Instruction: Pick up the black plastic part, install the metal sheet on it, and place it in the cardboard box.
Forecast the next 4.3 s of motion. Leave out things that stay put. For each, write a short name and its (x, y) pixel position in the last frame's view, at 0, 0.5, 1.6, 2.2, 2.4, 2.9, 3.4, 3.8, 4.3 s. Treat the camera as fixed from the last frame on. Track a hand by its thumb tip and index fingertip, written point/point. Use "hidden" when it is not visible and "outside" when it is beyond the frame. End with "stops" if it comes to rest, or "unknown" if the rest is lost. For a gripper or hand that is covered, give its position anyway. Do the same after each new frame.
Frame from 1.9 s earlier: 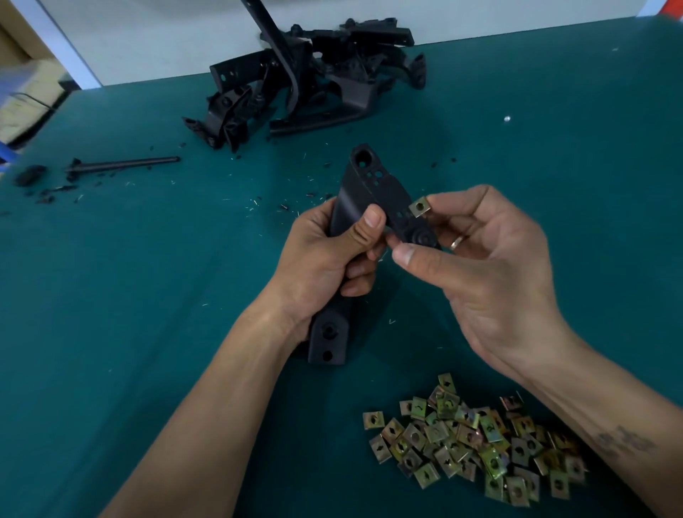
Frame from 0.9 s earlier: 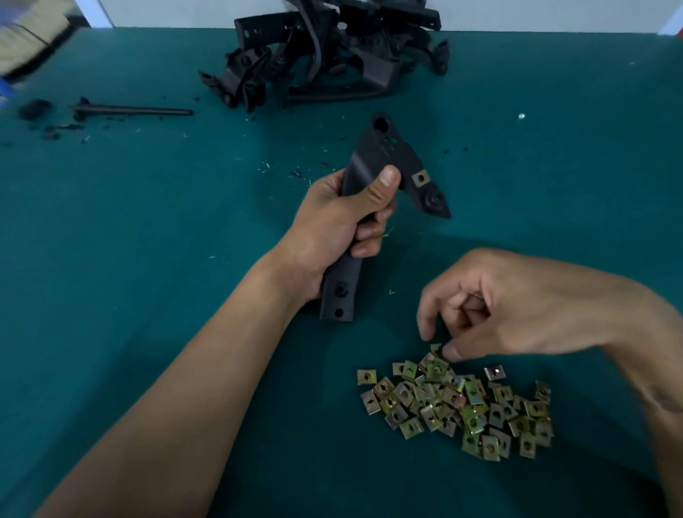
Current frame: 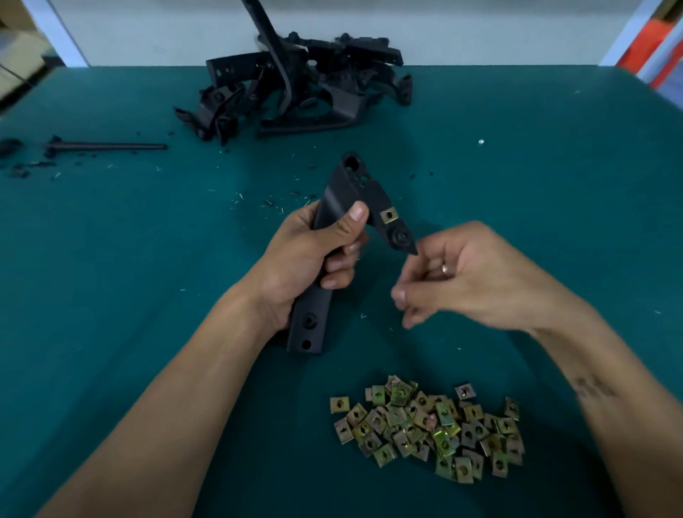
black plastic bracket: (333, 219) (353, 251) (357, 255) (357, 255) (356, 255) (359, 253) (353, 244) stops
brass metal clip: (390, 215) (414, 251) (419, 264) (416, 264) (418, 265) (419, 265) (415, 253) stops
brass metal clip: (410, 288) (418, 206) (420, 212) (413, 212) (414, 212) (413, 213) (410, 200) stops
left hand: (366, 208)/(348, 229) (376, 214)/(392, 230) (386, 225)/(403, 258) (383, 229)/(401, 259) (383, 229)/(399, 258) (384, 229)/(384, 266) (382, 214)/(396, 246) (380, 219)/(373, 252) (377, 219)/(373, 252)
right hand: (397, 297)/(409, 298) (420, 213)/(420, 199) (425, 216)/(430, 206) (421, 216)/(423, 206) (421, 220)/(424, 209) (417, 216)/(423, 213) (421, 195)/(415, 188) (382, 229)/(402, 205) (383, 221)/(395, 221)

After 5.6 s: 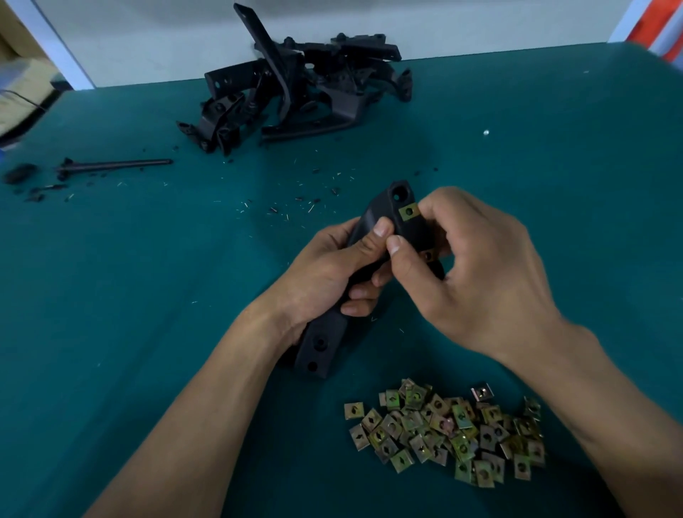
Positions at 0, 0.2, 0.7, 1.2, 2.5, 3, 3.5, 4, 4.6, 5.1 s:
black plastic bracket: (363, 256) (357, 252) (480, 180) outside hidden hidden hidden hidden hidden hidden
black plastic bracket: (336, 113) (336, 113) (336, 113) (336, 113) (336, 113) (334, 116) (346, 151) (363, 237) (385, 250) (383, 248)
brass metal clip: (428, 255) (425, 253) outside outside hidden hidden hidden hidden hidden hidden
brass metal clip: (409, 211) (402, 210) (583, 116) outside hidden hidden hidden hidden hidden hidden
brass metal clip: (482, 392) (482, 392) (482, 392) (482, 392) (482, 392) (482, 392) (482, 392) (482, 392) (481, 392) (497, 340)
left hand: (388, 226)/(386, 258) (385, 223)/(384, 256) (404, 223)/(455, 253) outside (451, 216)/(482, 219) (348, 200)/(347, 233) (313, 183)/(320, 187) (385, 202)/(344, 202) (436, 239)/(387, 199) (426, 231)/(384, 192)
right hand: (394, 236)/(424, 234) (392, 232)/(416, 234) (576, 139)/(537, 171) outside (650, 299)/(643, 301) (345, 105)/(372, 93) (374, 150)/(379, 138) (393, 250)/(398, 236) (483, 401)/(474, 390) (503, 343)/(504, 344)

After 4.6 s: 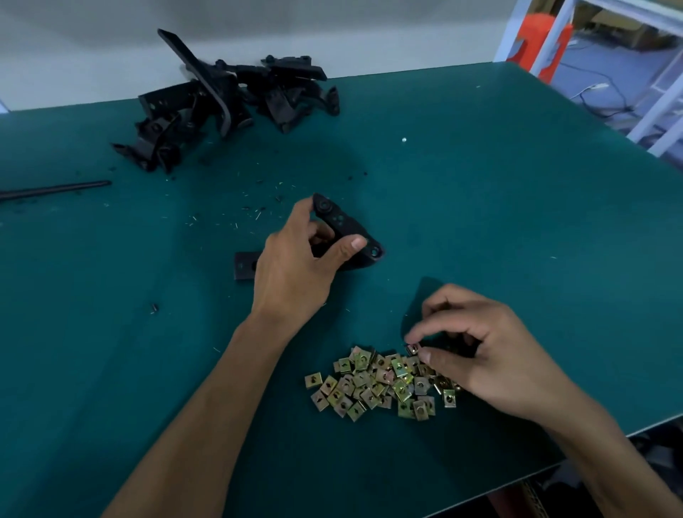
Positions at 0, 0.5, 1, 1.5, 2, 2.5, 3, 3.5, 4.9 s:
black plastic bracket: (326, 244) (326, 241) (298, 229) (296, 219) (298, 224) (295, 225) (294, 226) stops
brass metal clip: (414, 348) (423, 305) (368, 191) (340, 209) (339, 211) (338, 209) (338, 209) (335, 213) (323, 219)
left hand: (364, 228)/(324, 201) (355, 223)/(320, 195) (327, 210)/(306, 209) (318, 213)/(289, 182) (320, 219)/(287, 180) (320, 216)/(285, 181) (320, 216)/(283, 181) (316, 220)/(285, 184) (308, 217)/(285, 201)
right hand: (417, 355)/(407, 346) (427, 306)/(426, 306) (373, 205)/(374, 193) (345, 209)/(345, 198) (342, 212)/(340, 201) (341, 207)/(341, 201) (342, 207)/(344, 204) (339, 212)/(342, 214) (349, 205)/(334, 223)

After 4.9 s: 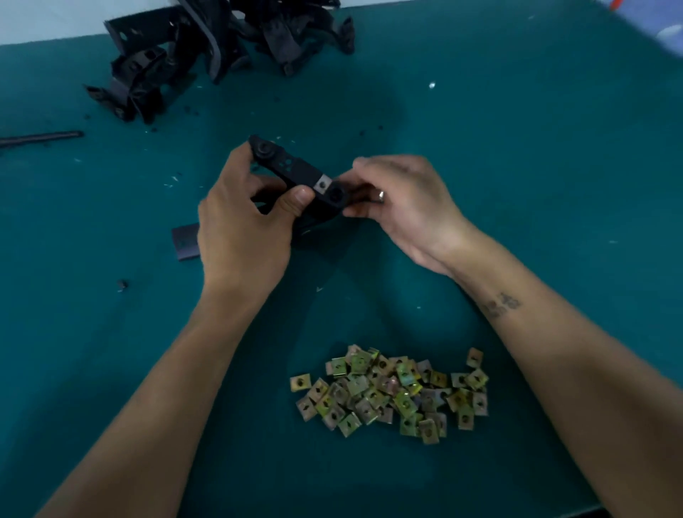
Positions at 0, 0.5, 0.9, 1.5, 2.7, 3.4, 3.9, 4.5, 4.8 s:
black plastic bracket: (277, 198) (288, 199) (289, 200) (294, 198) (300, 202) (300, 201) (302, 200) (298, 202) (290, 202)
brass metal clip: (322, 185) (330, 184) (331, 185) (340, 191) (351, 200) (352, 201) (356, 204) (354, 206) (345, 205)
brass metal clip: (474, 358) (474, 358) (469, 342) (376, 164) (327, 153) (329, 161) (331, 165) (326, 170) (311, 176)
left hand: (302, 181)/(275, 159) (309, 178)/(282, 157) (311, 177)/(284, 159) (322, 182)/(285, 147) (334, 193)/(294, 138) (333, 196)/(294, 134) (334, 200)/(290, 124) (327, 201)/(282, 123) (320, 200)/(275, 124)
right hand: (355, 167)/(335, 190) (488, 354)/(460, 329) (476, 345)/(463, 341) (379, 168)/(379, 158) (333, 153)/(327, 156) (330, 160)/(339, 167) (330, 165)/(342, 172) (343, 151)/(351, 190) (338, 160)/(329, 188)

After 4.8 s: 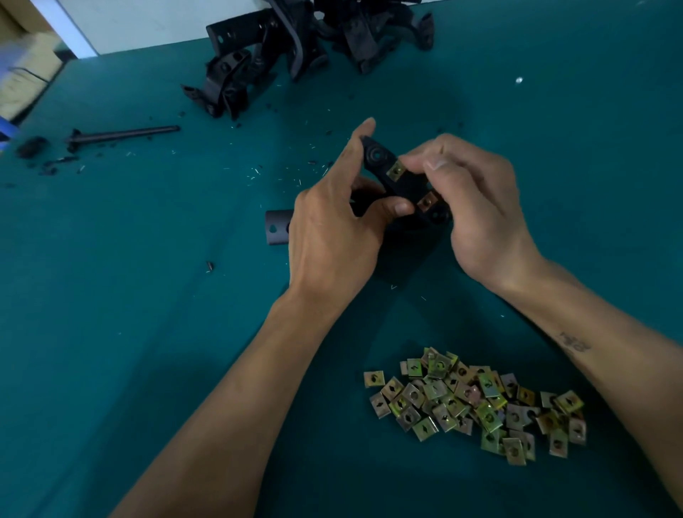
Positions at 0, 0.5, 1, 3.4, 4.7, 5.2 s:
black plastic bracket: (370, 197) (349, 176) (409, 149) hidden hidden hidden
black plastic bracket: (364, 47) (364, 47) (364, 47) (364, 47) (435, 98) (397, 168)
brass metal clip: (427, 202) (397, 144) (463, 93) hidden hidden hidden
brass metal clip: (396, 171) (350, 130) (410, 85) hidden hidden hidden
left hand: (402, 196)/(364, 118) (375, 145)/(315, 105) (388, 169)/(374, 155) (388, 170)/(405, 178) (399, 147)/(370, 112) (402, 149)/(373, 114)
right hand: (429, 155)/(411, 184) (390, 195)/(399, 132) (435, 139)/(432, 142) (451, 201)/(433, 191) (483, 73)/(476, 94) (466, 194)/(464, 185)

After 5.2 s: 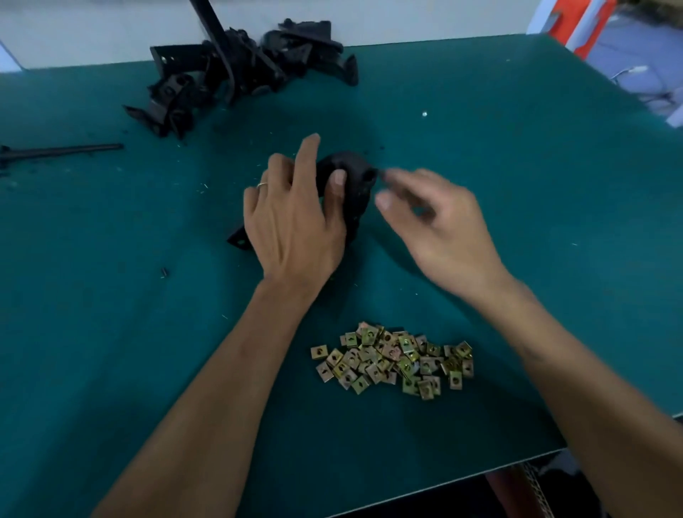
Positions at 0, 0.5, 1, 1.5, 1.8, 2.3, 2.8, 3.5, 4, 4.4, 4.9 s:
black plastic bracket: (329, 182) (322, 178) (305, 166) (294, 184) (310, 191) (310, 192) (304, 186) (300, 187) (301, 188) (300, 187) (312, 201)
brass metal clip: hidden (401, 338) (405, 239) (363, 174) (362, 172) (352, 185) (341, 198) (334, 201) (333, 197) (330, 197) (335, 223)
left hand: (331, 167)/(308, 139) (327, 159)/(305, 169) (311, 156)/(290, 169) (283, 167)/(280, 200) (295, 173)/(282, 205) (293, 173)/(279, 205) (285, 164)/(270, 198) (291, 159)/(275, 196) (296, 161)/(274, 196) (289, 158)/(274, 196) (303, 172)/(284, 198)
right hand: (381, 200)/(381, 194) (405, 335)/(396, 333) (408, 239)/(403, 240) (368, 178)/(361, 168) (360, 184)/(355, 167) (351, 182)/(345, 195) (347, 203)/(340, 193) (340, 206)/(337, 195) (337, 205)/(346, 199) (341, 207)/(339, 198) (344, 233)/(335, 227)

